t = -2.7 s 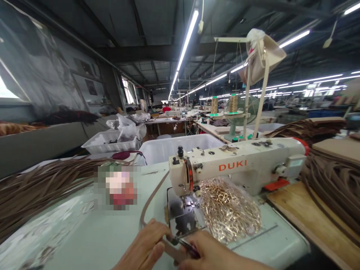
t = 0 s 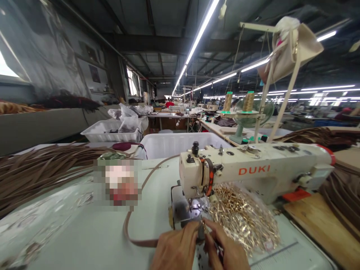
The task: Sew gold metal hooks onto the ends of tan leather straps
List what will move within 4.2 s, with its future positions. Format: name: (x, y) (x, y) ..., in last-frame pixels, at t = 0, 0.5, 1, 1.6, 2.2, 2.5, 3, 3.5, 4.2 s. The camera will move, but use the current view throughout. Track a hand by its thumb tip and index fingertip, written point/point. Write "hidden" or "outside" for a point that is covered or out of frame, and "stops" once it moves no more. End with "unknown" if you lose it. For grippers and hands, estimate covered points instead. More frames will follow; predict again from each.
tan leather strap: (127, 229) (130, 230) (130, 228) (131, 227) (131, 232) (117, 253) (115, 240) (118, 235) (123, 228)
gold metal snap hook: (202, 224) (205, 224) (208, 251) (208, 238) (202, 236) (202, 237) (201, 235) (202, 234) hidden
metal thread snips: (218, 248) (222, 242) (224, 238) (227, 233) (217, 241) (217, 238) (217, 233) (216, 234) (216, 238)
left hand: (195, 236)/(201, 230) (195, 234)/(201, 233) (195, 236)/(199, 239) (199, 240)/(204, 234) (199, 237)/(199, 245) (194, 243)/(202, 234) (196, 233)/(198, 243) (198, 235)/(200, 243) (201, 235)/(203, 240)
right hand: (208, 238)/(202, 221) (207, 234)/(202, 221) (209, 250)/(204, 223) (214, 236)/(203, 235) (204, 245)/(203, 244) (205, 239)/(201, 239) (202, 235)/(207, 245) (203, 237)/(210, 250) (205, 240)/(212, 257)

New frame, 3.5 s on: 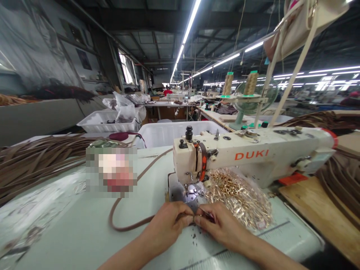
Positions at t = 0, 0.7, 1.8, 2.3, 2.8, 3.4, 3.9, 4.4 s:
tan leather strap: (111, 219) (117, 213) (116, 210) (133, 188) (186, 196) (191, 203) (190, 199) hidden
gold metal snap hook: (196, 216) hidden hidden hidden hidden hidden hidden (188, 207)
left hand: (192, 217)/(193, 225) (195, 217)/(197, 222) (182, 207)/(182, 205) (172, 183)/(173, 181) (171, 190)/(175, 188) (185, 206)/(190, 202) (180, 202)/(189, 196) (181, 201)/(190, 197)
right hand: (197, 219)/(204, 230) (198, 221)/(206, 236) (196, 213)/(195, 216) (199, 214)/(197, 218) (199, 214)/(195, 218) (201, 209)/(197, 210) (197, 205)/(195, 204) (196, 207)/(194, 206)

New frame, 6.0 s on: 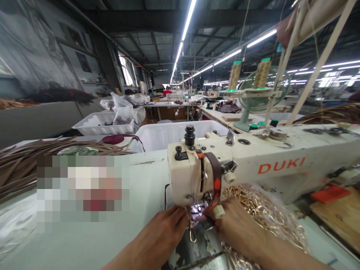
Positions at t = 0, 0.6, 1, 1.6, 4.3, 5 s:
tan leather strap: (192, 218) (192, 215) (192, 213) (189, 211) (147, 189) (148, 191)
gold metal snap hook: (192, 232) (192, 229) (191, 225) (191, 227) (192, 216) (191, 216)
left hand: (181, 227)/(192, 223) (179, 220)/(193, 215) (181, 219)/(193, 214) (183, 209)/(189, 206) (185, 215)/(191, 217) (184, 213)/(189, 217)
right hand: (214, 217)/(210, 221) (205, 212)/(206, 213) unknown

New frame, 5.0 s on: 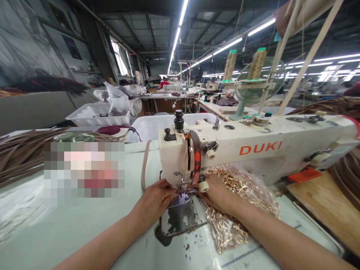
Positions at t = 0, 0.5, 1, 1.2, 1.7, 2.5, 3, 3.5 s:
tan leather strap: (143, 174) (143, 181) (140, 174) (143, 174) (138, 187) (164, 210) (184, 233) (181, 235)
left hand: (176, 192)/(181, 196) (177, 202)/(177, 218) (169, 191)/(175, 185) (175, 189)/(180, 189) (173, 194)/(178, 194) (161, 203)/(165, 202) (174, 197)/(183, 198) (165, 201)/(182, 198)

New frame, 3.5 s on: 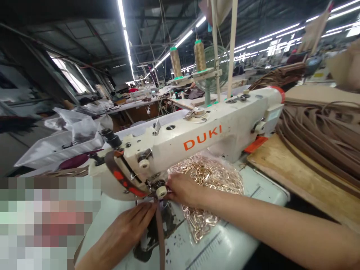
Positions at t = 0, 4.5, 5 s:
tan leather strap: (161, 244) (167, 254) (170, 252)
left hand: (139, 218)/(158, 207) (151, 207)/(153, 207) (154, 205)/(155, 205)

